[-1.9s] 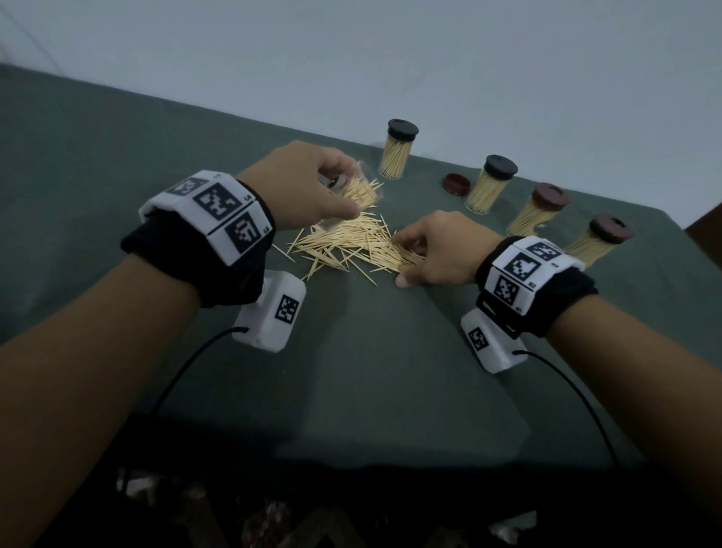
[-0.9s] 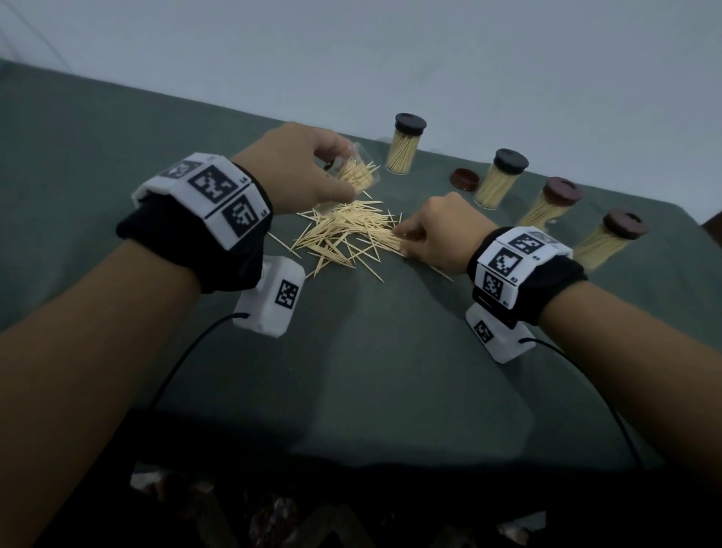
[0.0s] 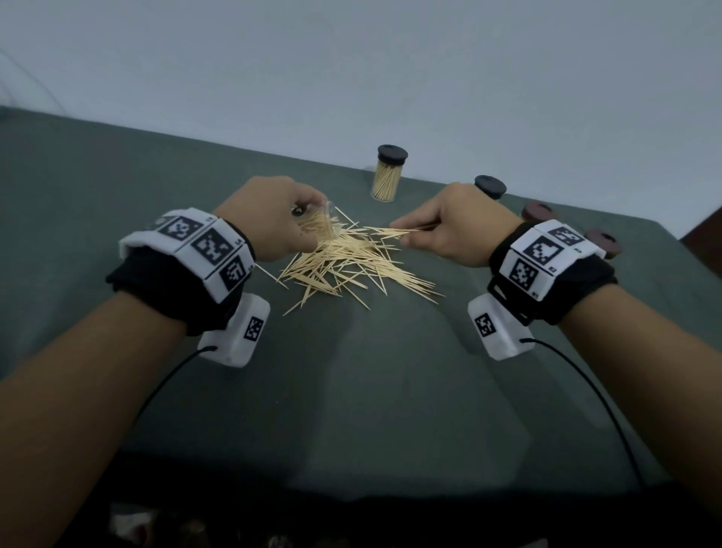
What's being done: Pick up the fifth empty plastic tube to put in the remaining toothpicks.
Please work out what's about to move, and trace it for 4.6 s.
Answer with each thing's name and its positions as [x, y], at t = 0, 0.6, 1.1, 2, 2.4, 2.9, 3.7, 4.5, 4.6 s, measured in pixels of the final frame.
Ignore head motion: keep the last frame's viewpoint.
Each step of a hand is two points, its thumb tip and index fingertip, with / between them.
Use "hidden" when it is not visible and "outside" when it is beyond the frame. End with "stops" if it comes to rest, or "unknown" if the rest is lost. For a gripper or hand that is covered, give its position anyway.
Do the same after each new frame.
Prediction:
clear plastic tube: [316, 221] [345, 228] [345, 228] [352, 230] [353, 227] [330, 211] [330, 210] [326, 225] [329, 223]
pile of loose toothpicks: [347, 262] [347, 262] [347, 262] [347, 262] [347, 262] [347, 262] [329, 265] [357, 271] [357, 271]
small bunch of toothpicks: [384, 232] [364, 229] [364, 227] [362, 229] [365, 219] hidden hidden hidden hidden
left hand: [319, 239]/[327, 199] [355, 254]/[369, 219] [350, 251]/[358, 212] [360, 254]/[372, 220] [362, 250]/[367, 215] [340, 231]/[339, 197] [343, 233]/[340, 200] [330, 245]/[336, 206] [333, 245]/[338, 205]
right hand: [400, 238]/[390, 226] [369, 232]/[356, 221] [376, 229]/[365, 226] [372, 226]/[365, 211] [370, 216]/[364, 202] [388, 305]/[383, 230] [370, 261]/[369, 259] [399, 227]/[388, 216] [396, 230]/[384, 223]

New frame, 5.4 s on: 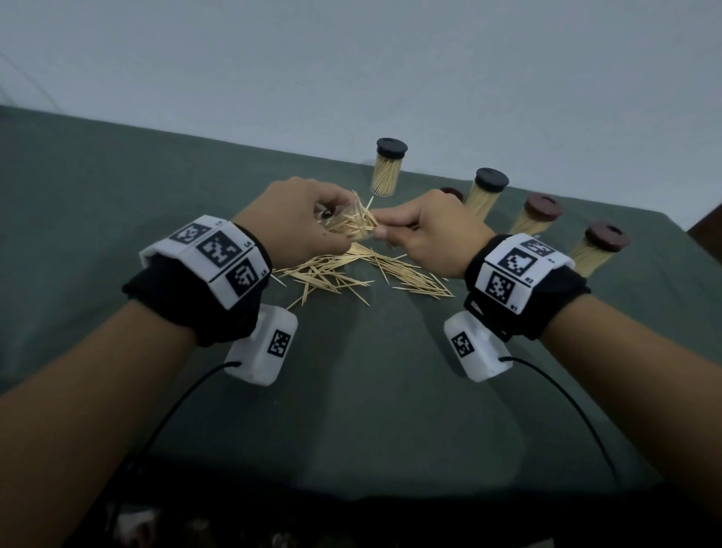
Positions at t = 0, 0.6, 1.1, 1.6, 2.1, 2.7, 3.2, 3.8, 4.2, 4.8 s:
right hand: [373, 228]/[353, 218] [377, 226]/[361, 216] [374, 223]/[361, 214] [370, 209]/[365, 204] [370, 212]/[368, 194] [382, 214]/[363, 205] [386, 213]/[366, 206] [379, 206]/[365, 196] [382, 217]/[369, 207] [383, 213]/[373, 201]

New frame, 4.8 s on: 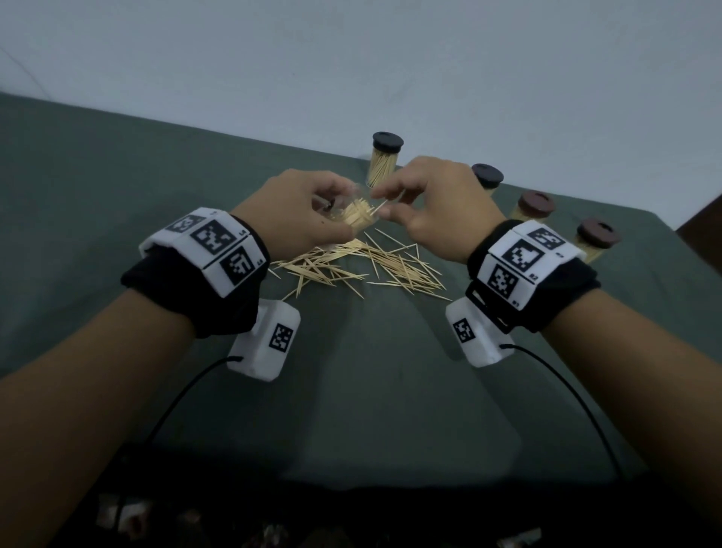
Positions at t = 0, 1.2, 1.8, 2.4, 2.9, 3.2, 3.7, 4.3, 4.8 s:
clear plastic tube: [352, 209] [361, 210] [286, 170] [272, 167] [245, 166] [252, 167] [291, 180] [304, 188] [311, 193]
pile of loose toothpicks: [357, 261] [357, 261] [357, 261] [306, 260] [312, 279] [337, 282] [375, 262] [363, 270] [375, 264]
left hand: [358, 232]/[362, 194] [369, 233]/[386, 185] [292, 191]/[287, 148] [277, 188]/[271, 148] [254, 187]/[245, 146] [260, 187]/[251, 146] [293, 201]/[290, 159] [306, 210]/[303, 165] [313, 214]/[311, 171]
right hand: [379, 206]/[368, 195] [392, 230]/[353, 202] [353, 176]/[335, 175] [275, 239]/[288, 230] [252, 283]/[256, 248] [304, 263]/[300, 268] [343, 214]/[349, 208] [343, 283]/[328, 248] [416, 310]/[398, 232]

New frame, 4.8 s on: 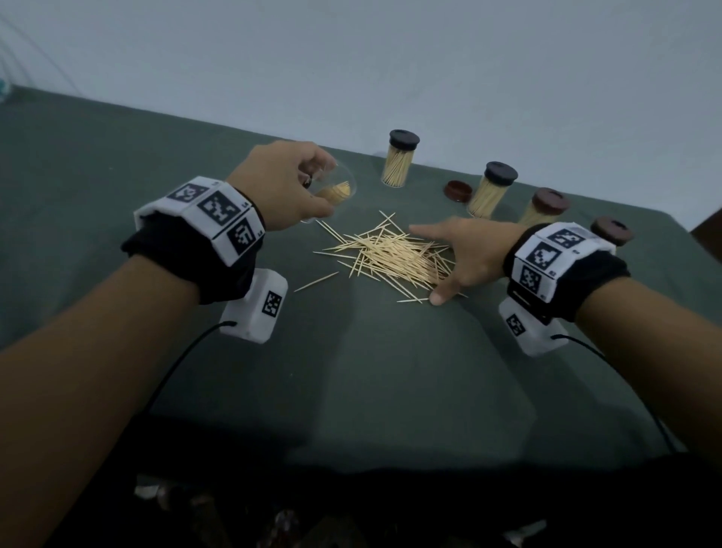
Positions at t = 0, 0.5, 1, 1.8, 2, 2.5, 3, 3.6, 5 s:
clear plastic tube: [332, 186] [331, 189] [334, 193] [328, 201] [331, 206] [327, 203] [343, 212] [352, 213] [361, 218]
pile of loose toothpicks: [393, 255] [387, 254] [373, 247] [397, 250] stops
small bunch of toothpicks: hidden hidden [388, 248] [396, 210] [391, 199] [388, 225] [384, 210] [380, 214] [388, 219]
left hand: [334, 207]/[332, 165] [340, 207]/[332, 170] [341, 211]/[337, 173] [335, 214]/[336, 177] [344, 219]/[339, 184] [325, 214]/[343, 180] [362, 226]/[360, 189] [371, 233]/[371, 202] [377, 239]/[378, 209]
right hand: [431, 302]/[413, 227] [402, 293]/[388, 223] [400, 254]/[391, 247] [410, 216]/[401, 208] [408, 203]/[395, 198] [406, 225]/[391, 221] [400, 212]/[384, 211] [386, 220]/[373, 223] [390, 225]/[372, 204]

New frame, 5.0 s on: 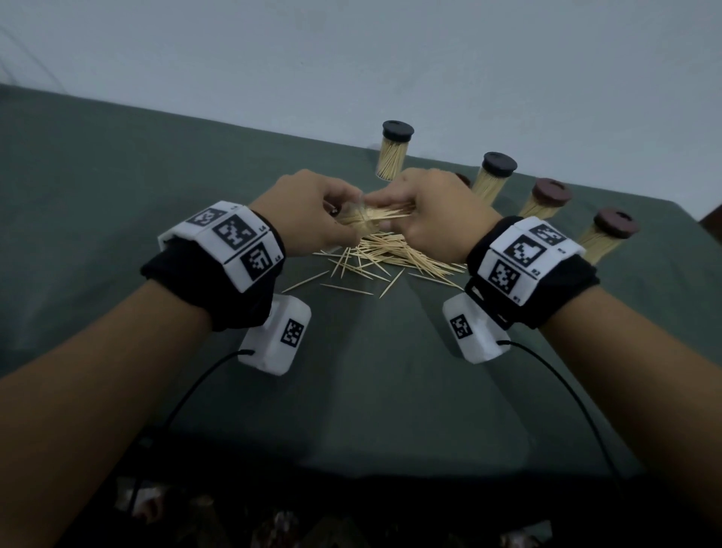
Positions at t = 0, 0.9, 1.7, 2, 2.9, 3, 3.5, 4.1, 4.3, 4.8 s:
clear plastic tube: [351, 215] [365, 212] [359, 200] [357, 193] [329, 191] [325, 189] [311, 181] [295, 167] [290, 162] [298, 167]
pile of loose toothpicks: [389, 254] [389, 254] [389, 254] [389, 254] [389, 254] [350, 244] [352, 242] [357, 244] [367, 246] [385, 255]
left hand: [367, 236]/[369, 204] [373, 235]/[382, 198] [364, 228]/[371, 181] [367, 221]/[371, 171] [335, 214]/[335, 172] [328, 211]/[328, 168] [315, 205]/[313, 161] [300, 190]/[293, 146] [297, 184]/[287, 143] [304, 189]/[293, 147]
right hand: [381, 222]/[362, 200] [387, 197]/[371, 190] [420, 198]/[374, 189] [421, 190]/[373, 181] [375, 222]/[362, 218] [360, 269]/[352, 259] [382, 261]/[382, 263] [353, 250]/[358, 248] [320, 246]/[327, 219] [347, 243]/[351, 241]

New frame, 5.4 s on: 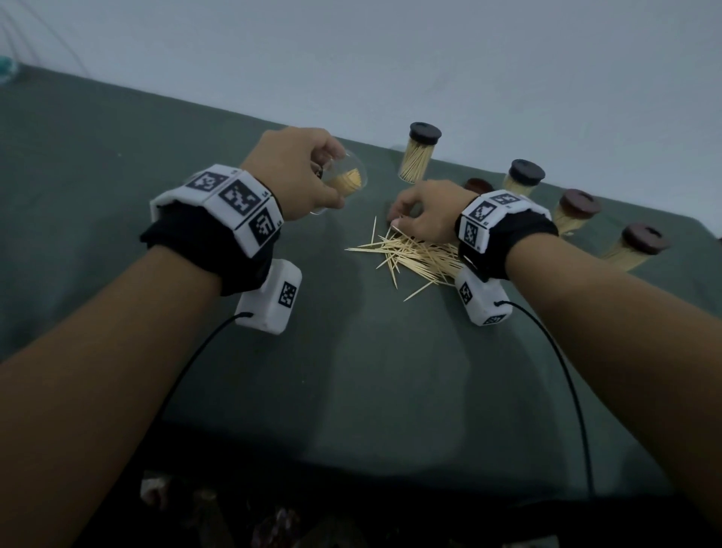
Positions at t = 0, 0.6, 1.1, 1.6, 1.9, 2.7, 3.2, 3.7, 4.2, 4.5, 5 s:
clear plastic tube: [343, 177] [372, 189] [380, 196] [376, 203] [367, 206] [365, 218] [375, 213] [370, 217] [373, 215] [381, 215] [386, 211]
pile of loose toothpicks: [414, 254] [413, 258] [409, 256] [406, 249] [423, 251] [437, 259] stops
small bunch of toothpicks: hidden hidden hidden hidden [416, 240] [409, 230] [401, 214] [399, 218] [398, 223] [394, 215] [398, 213]
left hand: [347, 200]/[341, 155] [373, 212]/[374, 166] [382, 223]/[384, 177] [377, 233]/[381, 187] [373, 229]/[378, 185] [369, 231]/[384, 194] [397, 227]/[393, 188] [382, 234]/[387, 195] [391, 229]/[390, 191] [406, 231]/[402, 203] [399, 233]/[399, 192]
right hand: [393, 223]/[390, 223] [411, 280]/[402, 242] [423, 271]/[410, 242] [427, 254]/[418, 257] [436, 250]/[428, 249] [422, 234]/[414, 232] [417, 219]/[424, 228] [428, 218]/[432, 238] [433, 225]/[438, 245] [407, 213]/[404, 227] [410, 215]/[400, 219]

